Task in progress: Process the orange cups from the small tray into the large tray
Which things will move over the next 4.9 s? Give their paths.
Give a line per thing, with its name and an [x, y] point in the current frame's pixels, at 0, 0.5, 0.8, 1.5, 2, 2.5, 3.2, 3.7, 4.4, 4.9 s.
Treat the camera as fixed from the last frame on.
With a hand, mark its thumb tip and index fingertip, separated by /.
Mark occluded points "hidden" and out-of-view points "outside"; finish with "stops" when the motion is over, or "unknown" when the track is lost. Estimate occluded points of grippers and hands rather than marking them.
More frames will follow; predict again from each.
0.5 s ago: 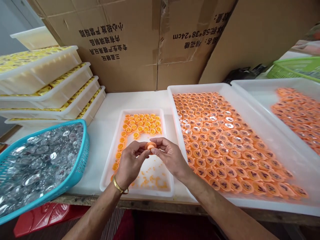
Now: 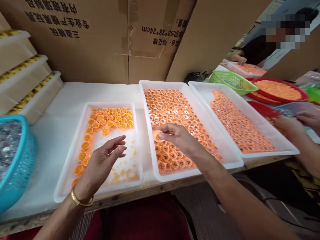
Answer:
orange cup: [158, 136] [161, 155] [160, 156] hidden hidden hidden hidden hidden hidden hidden
bunch of clear plastic lids: hidden hidden hidden hidden hidden outside [54, 139] [50, 141] [56, 141] [59, 142]
left hand: [124, 146]/[124, 138] [121, 153]/[122, 151] [108, 155]/[114, 151] outside outside/[14, 173] outside [72, 133]/[70, 128] [70, 136]/[67, 131] [75, 136]/[71, 131] [79, 136]/[74, 133]
right hand: [156, 137]/[154, 133] [160, 153]/[160, 156] [158, 150]/[157, 150] [112, 135]/[111, 132] [89, 173]/[85, 169] [94, 184]/[80, 181] [77, 165]/[75, 156] [79, 157]/[81, 150] [79, 156]/[85, 153] [85, 154]/[90, 150]

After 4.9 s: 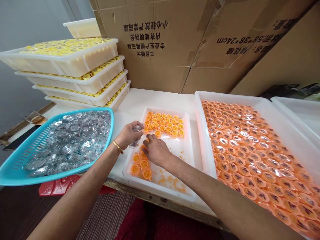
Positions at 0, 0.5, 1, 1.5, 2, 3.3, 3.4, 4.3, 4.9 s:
orange cup: hidden hidden hidden [165, 156] [165, 156] [172, 151] [172, 151] [176, 150] [175, 150]
bunch of clear plastic lids: [137, 133] [141, 133] [152, 138] hidden hidden [152, 140] stops
clear plastic lid: hidden hidden hidden hidden hidden [160, 149] [162, 149] [175, 148] [175, 149]
left hand: [147, 132]/[144, 128] [148, 133]/[147, 129] [152, 140]/[157, 136] [154, 146]/[157, 140] [162, 146]/[162, 147] [161, 151]/[159, 149] [161, 152]/[161, 149] [173, 152]/[181, 142] [179, 147]/[176, 145]
right hand: [144, 147]/[146, 146] [141, 148]/[144, 146] [154, 153]/[156, 152] [162, 159]/[164, 152] [164, 160]/[164, 152] [171, 154]/[170, 147] [171, 154]/[170, 147] [172, 154]/[172, 144] [174, 152]/[174, 146]

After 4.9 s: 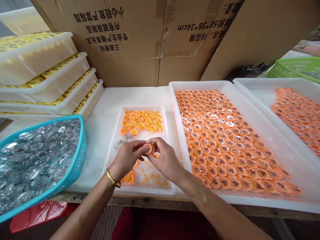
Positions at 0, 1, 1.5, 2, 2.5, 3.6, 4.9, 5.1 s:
orange cup: [149, 149] [157, 152] [159, 154] [157, 152] [159, 153] [183, 157] hidden hidden
clear plastic lid: [148, 148] [157, 152] [159, 154] [157, 151] [159, 152] [184, 156] hidden hidden
left hand: [151, 145]/[151, 143] [158, 158]/[157, 149] [158, 159]/[158, 152] [154, 155]/[152, 145] [154, 153]/[154, 153] [168, 155]/[166, 149] [123, 150]/[127, 148] [133, 145]/[134, 145]
right hand: [148, 151]/[147, 144] [155, 158]/[155, 145] [158, 157]/[155, 147] [154, 156]/[154, 145] [156, 157]/[154, 149] [188, 152]/[185, 149] [154, 165]/[151, 155] [154, 161]/[151, 156]

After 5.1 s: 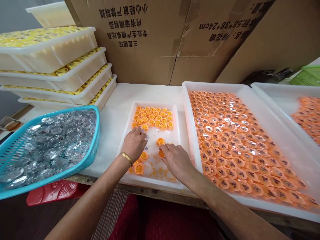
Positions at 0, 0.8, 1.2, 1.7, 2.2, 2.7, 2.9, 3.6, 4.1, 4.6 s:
orange cup: [162, 153] [168, 151] [170, 151] [170, 151] [172, 149] [172, 149] [172, 148] [170, 149] stops
clear plastic lid: hidden hidden hidden hidden hidden hidden hidden [161, 145] [161, 148] [155, 150]
left hand: [144, 139]/[144, 139] [153, 146]/[157, 143] [163, 158]/[170, 156] [163, 158]/[171, 155] [164, 162]/[166, 165] [148, 138]/[149, 142] [149, 137]/[150, 140] [160, 145]/[158, 148] [160, 146]/[159, 146] [155, 145]/[158, 142]
right hand: [164, 156]/[161, 151] [170, 155]/[164, 146] [173, 154]/[167, 143] [168, 152]/[168, 146] [171, 150]/[172, 145] [173, 152]/[171, 145] [171, 150]/[171, 144] [167, 152]/[168, 145] [165, 155]/[165, 147] [166, 154]/[166, 144]

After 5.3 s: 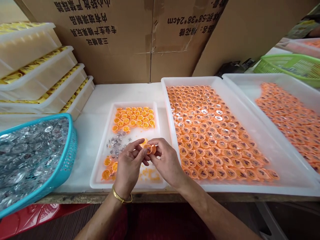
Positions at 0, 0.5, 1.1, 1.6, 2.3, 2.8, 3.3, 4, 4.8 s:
orange cup: [151, 149] [148, 148] [150, 146] [204, 164] [199, 174] stops
orange cup: [145, 142] [145, 142] [145, 142] [145, 142] [145, 142] [145, 142] [142, 142] [143, 151] [144, 148]
clear plastic lid: [147, 149] [148, 148] [150, 145] [204, 163] [199, 173] stops
clear plastic lid: hidden hidden [154, 163] [154, 163] [154, 163] [145, 161] [136, 159] [134, 149] [138, 147]
left hand: [150, 147]/[147, 140] [150, 147]/[146, 147] [153, 148]/[150, 145] [144, 149]/[145, 150] [124, 146]/[126, 145] [153, 163]/[154, 159] [135, 160]/[139, 157] [133, 146]/[135, 144] [139, 149]/[139, 144]
right hand: [148, 149]/[147, 146] [147, 149]/[148, 147] [151, 147]/[150, 146] [203, 160]/[200, 158] [199, 166]/[197, 160] [150, 143]/[145, 139] [142, 144]/[140, 140] [138, 155]/[139, 147] [140, 150]/[144, 144]

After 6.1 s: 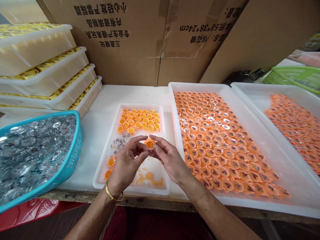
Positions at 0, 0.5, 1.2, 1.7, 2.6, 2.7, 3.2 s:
orange cup: [150, 143] [150, 144] [150, 145] [152, 145] [218, 174] [219, 179] [218, 185]
clear plastic lid: [150, 151] [150, 145] [150, 144] [152, 145] [218, 173] [219, 179] [218, 184]
left hand: [149, 151]/[148, 137] [148, 147]/[150, 135] [148, 147]/[148, 139] [150, 147]/[149, 146] [150, 154]/[150, 153] [152, 156]/[151, 155] [142, 150]/[144, 150]
right hand: [154, 144]/[150, 135] [152, 146]/[151, 139] [151, 148]/[152, 142] [151, 149]/[150, 142] [220, 169]/[213, 164] [219, 176]/[213, 172] [215, 179]/[212, 177]

